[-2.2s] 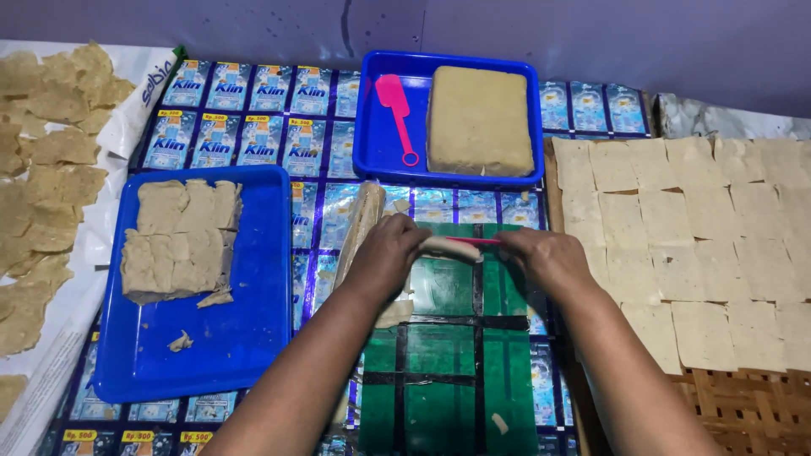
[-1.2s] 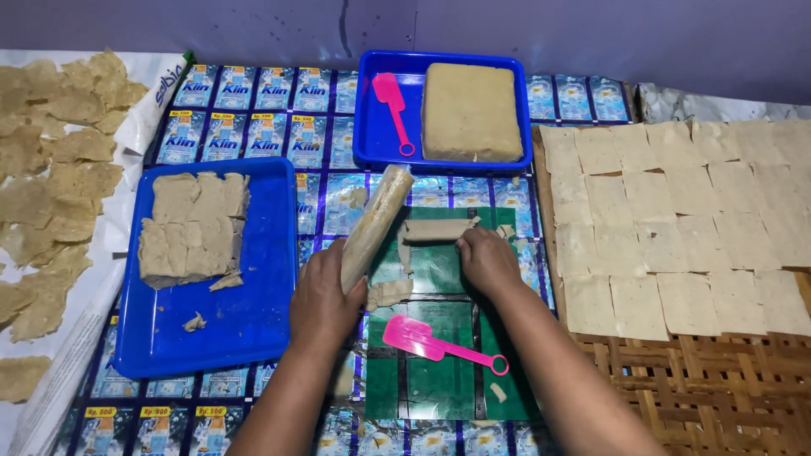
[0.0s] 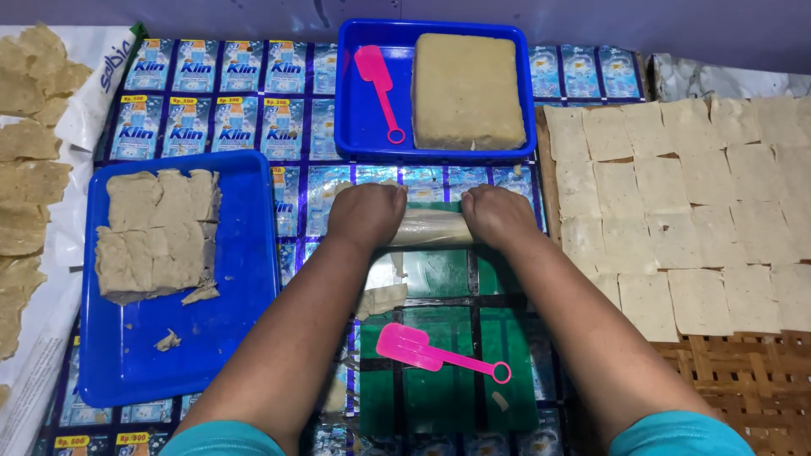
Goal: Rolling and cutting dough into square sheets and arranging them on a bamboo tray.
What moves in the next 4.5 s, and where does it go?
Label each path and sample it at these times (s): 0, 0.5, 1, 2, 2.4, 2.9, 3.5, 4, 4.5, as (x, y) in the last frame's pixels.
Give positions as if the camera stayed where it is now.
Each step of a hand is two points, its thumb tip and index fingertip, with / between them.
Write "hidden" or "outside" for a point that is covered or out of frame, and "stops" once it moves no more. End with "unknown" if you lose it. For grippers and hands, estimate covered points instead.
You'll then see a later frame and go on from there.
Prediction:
plastic-wrapped wooden rolling pin: (432, 229) (432, 234) (433, 244) (433, 273) (427, 300) (420, 266) (420, 241) (423, 291) (422, 298)
thin beige dough sheet: hidden (431, 214) (433, 225) (433, 251) (425, 267) (423, 252) (426, 271) (424, 258) (422, 261)
left hand: (406, 191)/(391, 210) (400, 196)/(390, 215) (392, 211)/(386, 199) (401, 258)/(386, 227) (391, 310)/(379, 277) (389, 250)/(377, 223) (383, 210)/(367, 171) (388, 295)/(376, 263) (389, 306)/(373, 271)
right hand: (467, 197)/(472, 207) (464, 200)/(472, 216) (474, 221)/(470, 190) (460, 260)/(482, 226) (454, 317)/(478, 272) (441, 254)/(470, 219) (442, 213)/(463, 175) (451, 297)/(467, 257) (448, 305)/(467, 263)

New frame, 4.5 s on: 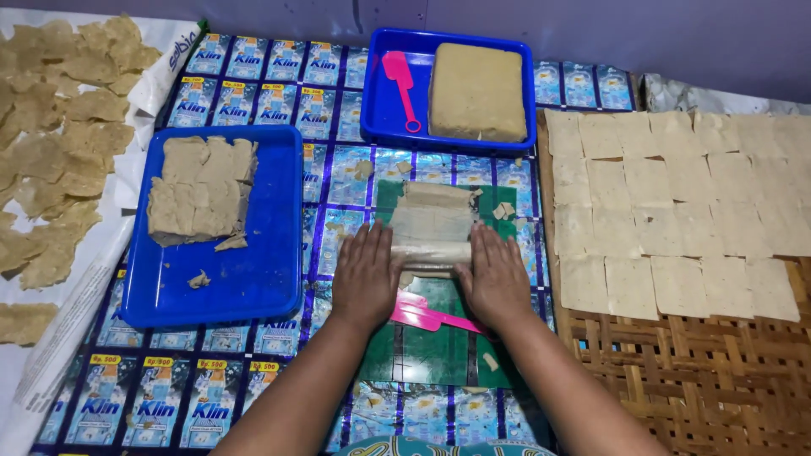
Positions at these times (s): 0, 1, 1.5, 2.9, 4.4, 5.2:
pink plastic spatula: (435, 318) (435, 318) (421, 315) (487, 205) (514, 247) (439, 248)
plastic-wrapped wooden rolling pin: (431, 256) (431, 227) (365, 203) (353, 211) stops
left hand: (401, 261)/(389, 229) (413, 218)/(398, 187) (358, 255)/(329, 234) (362, 275)/(351, 237) stops
right hand: (454, 265)/(474, 228) (453, 218)/(462, 186) (430, 329)/(422, 305) (490, 209)/(494, 208) (516, 253)/(519, 255) (436, 253)/(443, 255)

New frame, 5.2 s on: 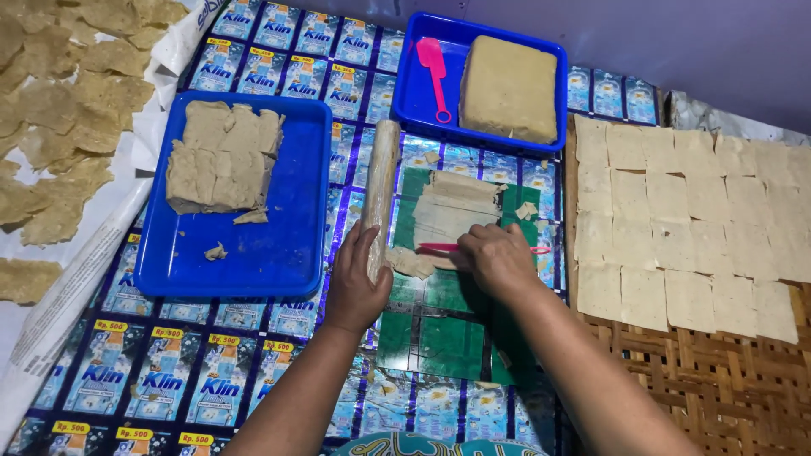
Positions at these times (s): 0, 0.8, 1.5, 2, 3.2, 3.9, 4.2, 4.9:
pink plastic spatula: (459, 248) (495, 288) (499, 233) (440, 283) (462, 234) (490, 296) (442, 305) (518, 258)
left hand: (384, 268)/(378, 228) (385, 269)/(379, 231) (387, 268)/(383, 230) (388, 268)/(404, 256) (387, 267)/(405, 253) (386, 270)/(404, 259) stops
right hand: (460, 253)/(467, 256) (491, 306)/(498, 309) (496, 244)/(501, 248) (436, 298)/(445, 296) (462, 241)/(470, 243) (492, 304)/(491, 308) (451, 323)/(442, 306) (527, 271)/(515, 254)

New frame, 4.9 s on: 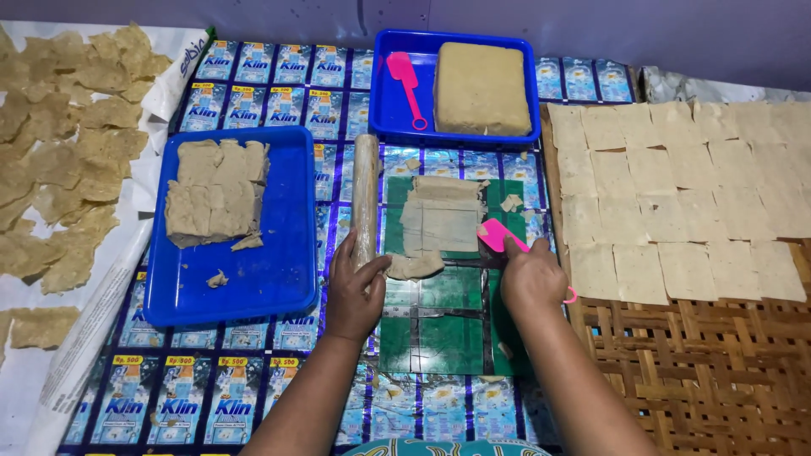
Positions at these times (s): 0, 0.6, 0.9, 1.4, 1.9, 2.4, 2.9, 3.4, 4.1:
pink plastic spatula: (509, 246) (490, 227) (513, 224) (520, 254) (502, 268) (492, 254) (495, 252) (455, 247) (494, 259)
thin beige dough sheet: (444, 224) (444, 224) (444, 224) (444, 224) (444, 224) (444, 224) (444, 224) (437, 229) (427, 229)
left hand: (376, 274)/(392, 260) (376, 273)/(391, 259) (376, 274)/(391, 259) (376, 274)/(392, 259) (430, 279)/(441, 267) (409, 268)/(403, 261) (439, 258)/(439, 238) (417, 208)/(449, 222) (397, 182)/(429, 210)
right hand: (519, 257)/(507, 243) (498, 245)/(499, 240) (517, 242)/(519, 243) (518, 267)/(527, 271) (502, 282)/(507, 287) (490, 262)/(495, 269) (492, 260)/(496, 268) (458, 269)/(461, 267) (496, 273)/(493, 273)

